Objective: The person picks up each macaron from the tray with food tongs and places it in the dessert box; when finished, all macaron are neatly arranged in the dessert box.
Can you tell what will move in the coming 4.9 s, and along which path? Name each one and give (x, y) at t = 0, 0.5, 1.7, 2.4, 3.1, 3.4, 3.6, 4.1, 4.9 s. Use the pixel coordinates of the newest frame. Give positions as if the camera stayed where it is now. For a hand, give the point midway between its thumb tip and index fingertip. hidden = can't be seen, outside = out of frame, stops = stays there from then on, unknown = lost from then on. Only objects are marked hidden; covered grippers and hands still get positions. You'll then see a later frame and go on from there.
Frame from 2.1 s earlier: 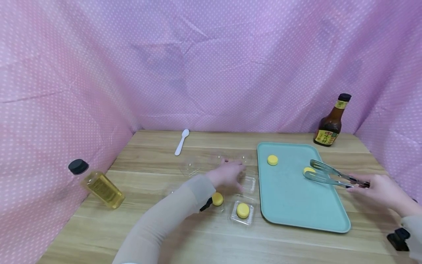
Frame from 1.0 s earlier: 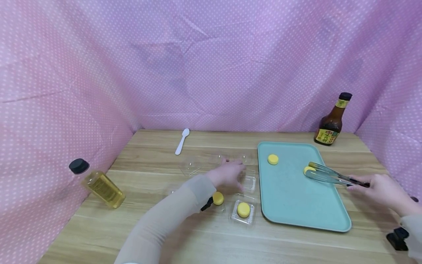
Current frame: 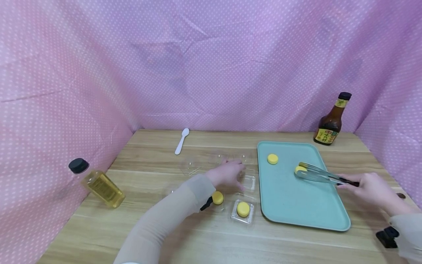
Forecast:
metal food tongs: (327, 176) (318, 176) (297, 174) (285, 174) (278, 174) (276, 175) (275, 175) (277, 176) (280, 175)
yellow macaron: (301, 170) (292, 171) (270, 171) (259, 171) (251, 174) (249, 175) (248, 176) (244, 181) (244, 180)
right hand: (339, 182) (330, 182) (306, 178) (293, 177) (284, 178) (282, 179) (281, 179) (283, 179) (286, 178)

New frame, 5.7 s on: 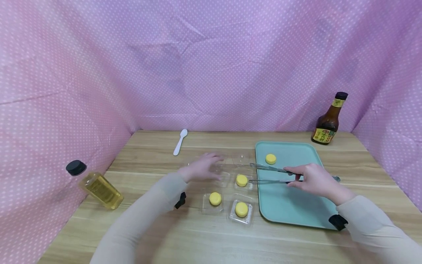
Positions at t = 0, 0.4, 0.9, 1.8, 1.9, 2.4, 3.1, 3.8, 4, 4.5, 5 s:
metal food tongs: (280, 176) (280, 177) (282, 176) (283, 173) (284, 172) (289, 164) (297, 159) stops
left hand: (222, 170) (215, 173) (216, 176) (217, 176) unknown
right hand: (287, 179) (288, 180) (288, 180) (289, 177) (289, 176) (294, 168) (303, 161) (301, 163) stops

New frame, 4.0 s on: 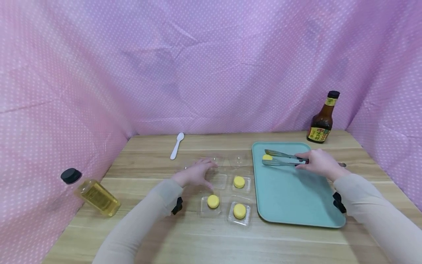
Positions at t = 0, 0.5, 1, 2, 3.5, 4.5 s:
metal food tongs: (291, 160) (291, 160) (290, 160) (275, 159) (244, 171) (241, 172)
yellow macaron: (267, 159) (267, 159) (266, 159) (250, 158) (219, 174) (216, 176)
right hand: (297, 162) (296, 163) (295, 163) (279, 162) (246, 173) (243, 175)

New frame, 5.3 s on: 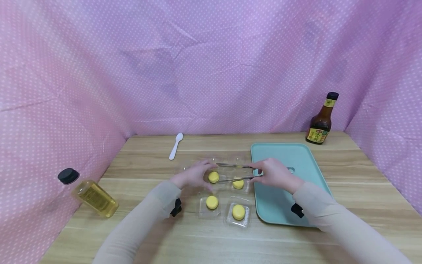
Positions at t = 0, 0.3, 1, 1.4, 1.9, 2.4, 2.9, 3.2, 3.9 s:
metal food tongs: (244, 172) (250, 170) (267, 167) (279, 164) (311, 166) (334, 172) (342, 176) (346, 176) (348, 178)
left hand: (215, 181) (215, 180) (215, 179) (213, 178) (205, 173) (194, 179) (182, 187) (174, 190) (163, 194)
right hand: (248, 175) (255, 173) (269, 169) (279, 167) (304, 166) (328, 172) (338, 172) (343, 173) (344, 175)

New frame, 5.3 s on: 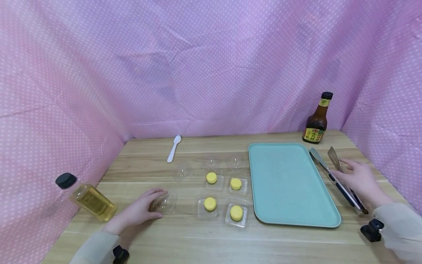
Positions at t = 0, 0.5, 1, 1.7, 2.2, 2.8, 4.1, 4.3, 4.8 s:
clear plastic dome lid: (166, 203) (165, 203) (165, 202) (167, 198) (176, 192) (194, 187) (231, 192) (234, 198) (236, 206)
left hand: (162, 206) (161, 206) (162, 206) (164, 199) (172, 194) (192, 188) (228, 193) (228, 197) (233, 207)
right hand: (337, 165) (312, 165) (285, 171) (257, 175) (242, 179) (232, 182) (235, 195) (236, 200) (238, 211)

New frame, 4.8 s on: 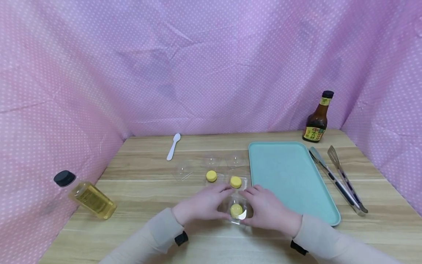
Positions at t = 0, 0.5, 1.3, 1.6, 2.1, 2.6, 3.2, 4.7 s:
left hand: (233, 206) (234, 210) (236, 210) (236, 211) (236, 211) (236, 211) (235, 210) (186, 173)

